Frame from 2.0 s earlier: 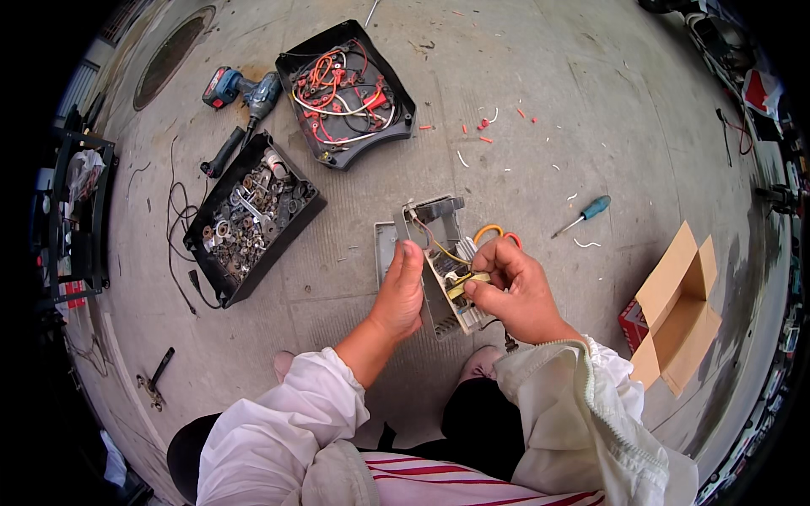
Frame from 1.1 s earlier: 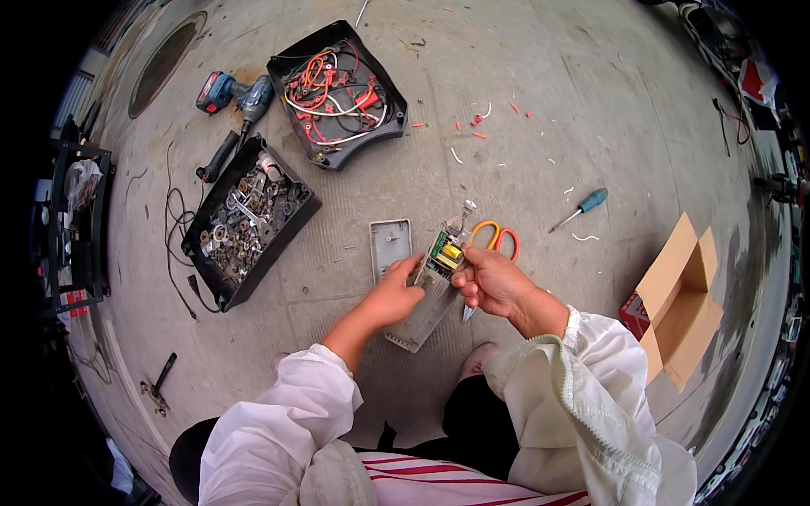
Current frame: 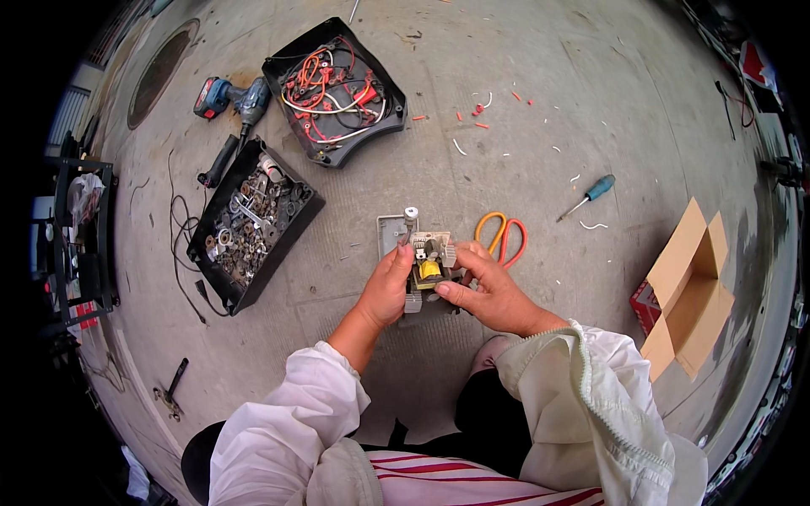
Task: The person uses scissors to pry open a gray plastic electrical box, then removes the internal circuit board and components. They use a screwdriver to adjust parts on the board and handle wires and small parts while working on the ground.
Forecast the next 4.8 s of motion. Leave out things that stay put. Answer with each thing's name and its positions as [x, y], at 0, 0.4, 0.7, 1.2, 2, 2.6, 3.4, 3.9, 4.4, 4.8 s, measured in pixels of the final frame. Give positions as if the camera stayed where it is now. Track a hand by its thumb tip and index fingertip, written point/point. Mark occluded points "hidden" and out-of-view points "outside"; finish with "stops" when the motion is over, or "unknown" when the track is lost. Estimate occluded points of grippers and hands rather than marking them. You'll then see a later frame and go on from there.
circuit board: [429, 266] [428, 263] [417, 260] [394, 253] [382, 246] [371, 242] [409, 246] [419, 227] [426, 216] [430, 215]
yellow transformer: [429, 272] [427, 271] [416, 258] [390, 241] [379, 230] [367, 232] [414, 247] [427, 223] [428, 213] [439, 204]
gray plastic box base: [443, 304] [450, 314] [445, 321] [437, 299] [434, 354] [447, 331] [460, 307] [433, 271] stops
teal-handled screwdriver: [591, 195] [591, 195] [591, 195] [591, 195] [591, 195] [591, 195] [591, 195] [587, 195] [577, 196] [474, 227]
black square fan frame: hidden hidden [470, 328] [463, 282] [449, 292] [460, 286] [472, 280] [445, 243] hidden hidden
small black fan rotor: hidden [449, 317] [444, 320] [433, 298] [446, 328] [454, 312] [461, 295] [461, 266] stops
left hand: [397, 235]/[441, 240] [397, 230]/[445, 233] [386, 227]/[438, 229] [365, 234]/[405, 227] [347, 216]/[386, 217] [354, 205]/[388, 205] [385, 222]/[405, 213] [425, 237]/[414, 207] [422, 202]/[412, 192] [430, 199]/[416, 192]
right hand: [438, 294]/[435, 253] [434, 296]/[436, 262] [441, 284]/[439, 252] [443, 300]/[457, 233] [450, 306]/[427, 287] [440, 316]/[417, 281] [469, 292]/[462, 254] [571, 193]/[586, 207] [570, 209]/[567, 213] [486, 252]/[480, 232]

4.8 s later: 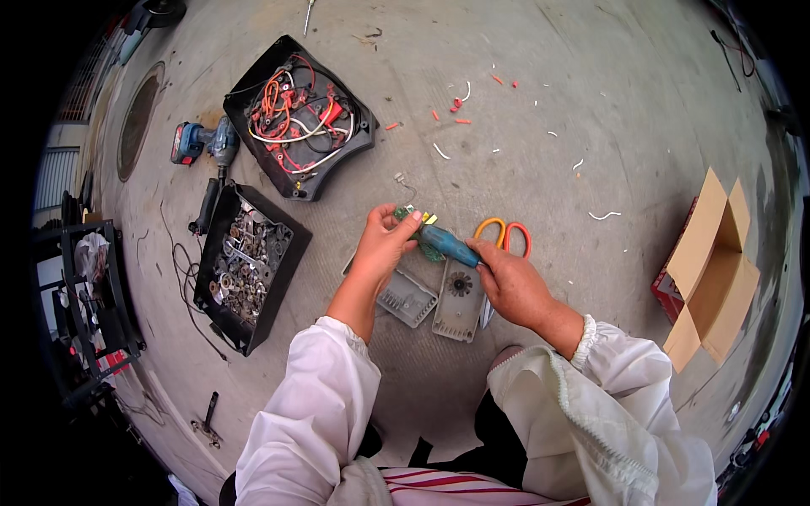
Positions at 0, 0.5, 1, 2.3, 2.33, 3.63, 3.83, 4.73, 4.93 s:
circuit board: [418, 233] [408, 251] [413, 250] [412, 241] [411, 242] [414, 260] [423, 263] [413, 274] [424, 269]
yellow transformer: [427, 219] [412, 248] [414, 243] [414, 240] [412, 241] [417, 252] [424, 258] [412, 271] [422, 265]
teal-handled screwdriver: [459, 252] [493, 239] [467, 287] [456, 250] [455, 251] [466, 224] [476, 259] [508, 219] [522, 218]
left hand: [414, 218]/[400, 209] [397, 263]/[393, 225] [409, 258]/[391, 231] [419, 261]/[396, 233] [419, 261]/[396, 234] [413, 279]/[391, 254] [421, 278]/[402, 253] [399, 263]/[392, 256] [398, 243]/[399, 234]
right hand: [481, 271]/[471, 248] [484, 274]/[495, 251] [464, 308]/[471, 306] [471, 270]/[483, 268] [471, 270]/[483, 268] [482, 261]/[494, 263] [494, 265]/[506, 268] [516, 243]/[526, 249] [531, 238]/[540, 245]

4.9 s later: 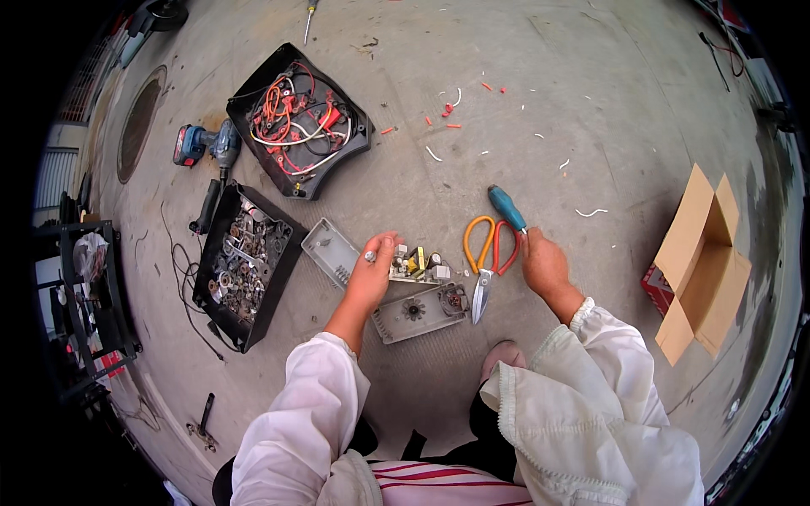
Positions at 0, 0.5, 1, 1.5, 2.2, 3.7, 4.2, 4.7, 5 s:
circuit board: [419, 266] [419, 263] [427, 298] [429, 320] [426, 308] [438, 291] [442, 312] [421, 318] [424, 308]
yellow transformer: [416, 262] [416, 254] [432, 294] [436, 317] [430, 294] [445, 290] [452, 313] [427, 299] [424, 298]
left hand: [393, 240]/[395, 232] [393, 237]/[413, 231] [403, 251]/[444, 267] [415, 267]/[455, 297] [399, 255]/[442, 277] [417, 270]/[429, 262] [437, 295]/[438, 282] [402, 261]/[432, 293] [396, 264]/[422, 280]
right hand: [522, 235]/[531, 242] [502, 248]/[516, 238] [433, 322]/[437, 255] [423, 340]/[441, 276] [445, 309]/[432, 267] [426, 304]/[448, 300] [429, 326]/[452, 320] [434, 311]/[447, 291] [435, 297]/[447, 289]

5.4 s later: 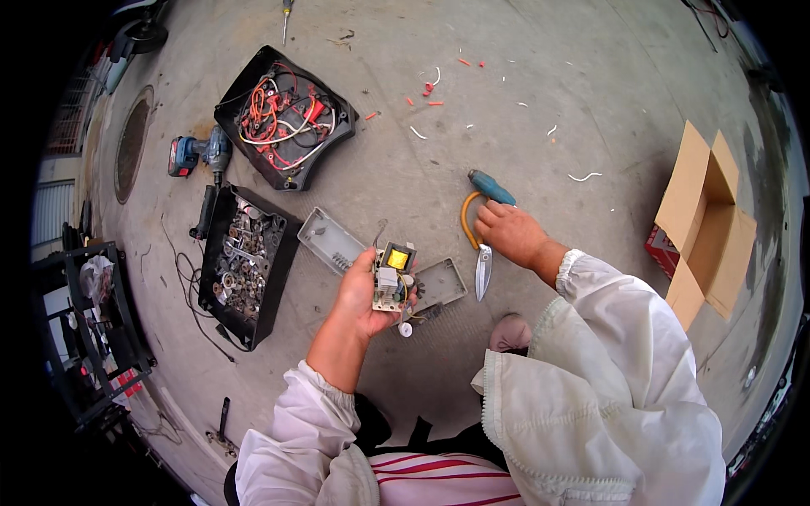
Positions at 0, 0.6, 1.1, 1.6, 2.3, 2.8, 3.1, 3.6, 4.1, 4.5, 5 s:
circuit board: [392, 281] [346, 263] [354, 268] [367, 273] [365, 263] [397, 286] [411, 297] [424, 304] [421, 295] [413, 290] [371, 271]
yellow transformer: [399, 258] [340, 244] [350, 250] [366, 256] [366, 246] [411, 268] [415, 284] [426, 287] [426, 283] [436, 284] [516, 140]
orange and red scissors: [482, 243] [473, 248] [454, 273] [453, 286] [459, 311] [492, 233] stops
black square fan frame: [428, 311] [383, 308] [376, 309] hidden hidden [417, 334] hidden hidden hidden hidden [403, 294]
left hand: [372, 247]/[412, 259] [329, 231]/[383, 227] [333, 231]/[381, 229] [338, 227]/[389, 232] [320, 225]/[366, 211] [374, 240]/[414, 256] [391, 251]/[420, 260] [411, 264]/[426, 268] [410, 261]/[428, 255] [398, 260]/[415, 252] [335, 238]/[376, 220]
right hand: [493, 234]/[485, 225] [476, 274]/[500, 253] [453, 314]/[482, 277] [447, 316]/[479, 300] [474, 288]/[479, 347] [446, 274]/[440, 243] [441, 279]/[434, 264] [443, 293]/[445, 278] [433, 303]/[454, 284] [442, 295]/[459, 305] [461, 205]/[462, 207]

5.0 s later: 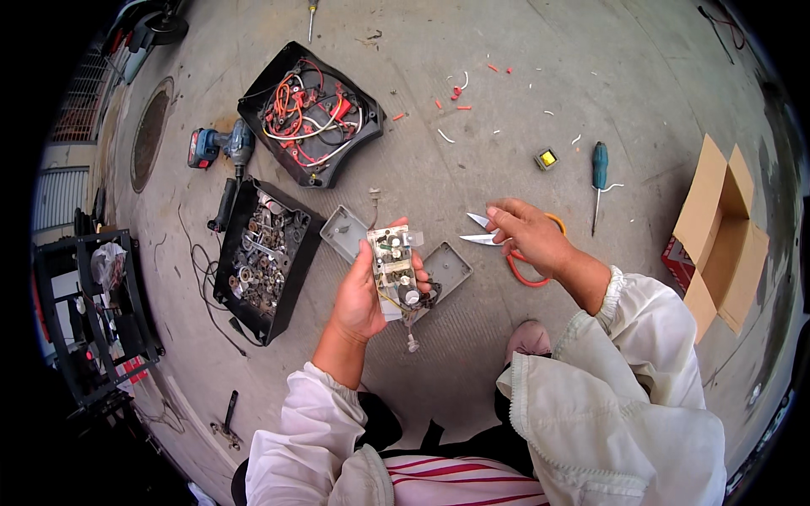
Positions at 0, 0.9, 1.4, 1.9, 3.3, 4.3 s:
circuit board: [396, 272] [409, 286] [393, 286] [358, 299] [402, 274] [382, 255]
black square fan frame: [428, 296] [444, 347] [420, 313] [380, 320] [407, 317] [457, 250]
small black fan rotor: [422, 281] [422, 281] [422, 281] [422, 279] [463, 253] [474, 252]
left hand: [361, 237]/[403, 221] [410, 267]/[402, 253] [371, 259]/[402, 264] [333, 274]/[367, 267] [372, 250]/[410, 246] [341, 235]/[386, 212]
right hand: [489, 210]/[487, 212] [444, 361]/[444, 358] [458, 315]/[446, 295] [434, 299]/[431, 293] [474, 265]/[460, 232] [477, 259]/[472, 248]

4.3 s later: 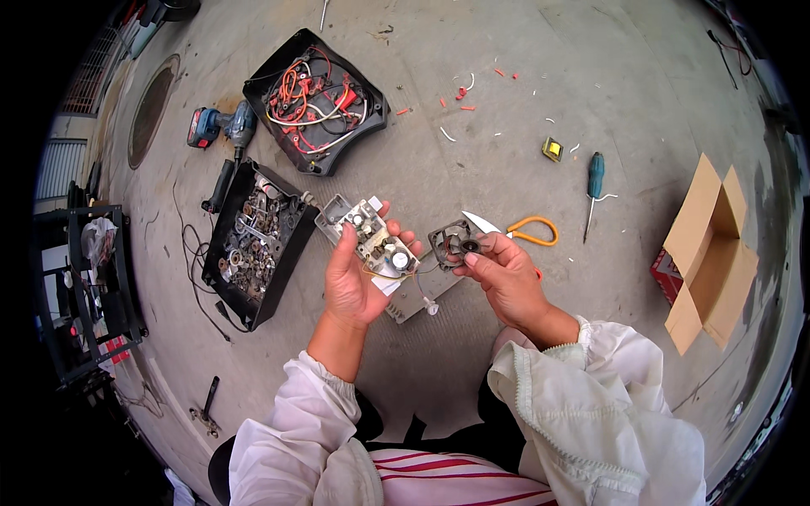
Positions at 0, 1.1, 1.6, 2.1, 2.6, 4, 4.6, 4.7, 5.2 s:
circuit board: [378, 243] [407, 255] [411, 257] [415, 262] [419, 264] [390, 261] [395, 257] [386, 264] [413, 286]
black square fan frame: [452, 244] [448, 247] [450, 247] [460, 259] [462, 264] [458, 274] [466, 266] [472, 264] [475, 267]
small black fan rotor: [470, 247] [454, 250] [452, 249] [460, 259] [462, 264] [458, 274] [466, 266] [471, 264] [474, 267]
left hand: [340, 220]/[385, 202] [433, 247]/[428, 234] [441, 250]/[434, 239] [443, 263]/[440, 248] [446, 270]/[442, 255] [374, 241]/[392, 235] [389, 248]/[385, 243] [379, 261]/[372, 249] [402, 300]/[386, 280]
right hand: [471, 255]/[467, 243] [468, 264]/[468, 246] [466, 263]/[467, 236] [459, 260]/[460, 257] [459, 269]/[457, 262] [466, 283]/[464, 258] [463, 282]/[465, 251] [468, 275]/[473, 251] [470, 272]/[475, 264]

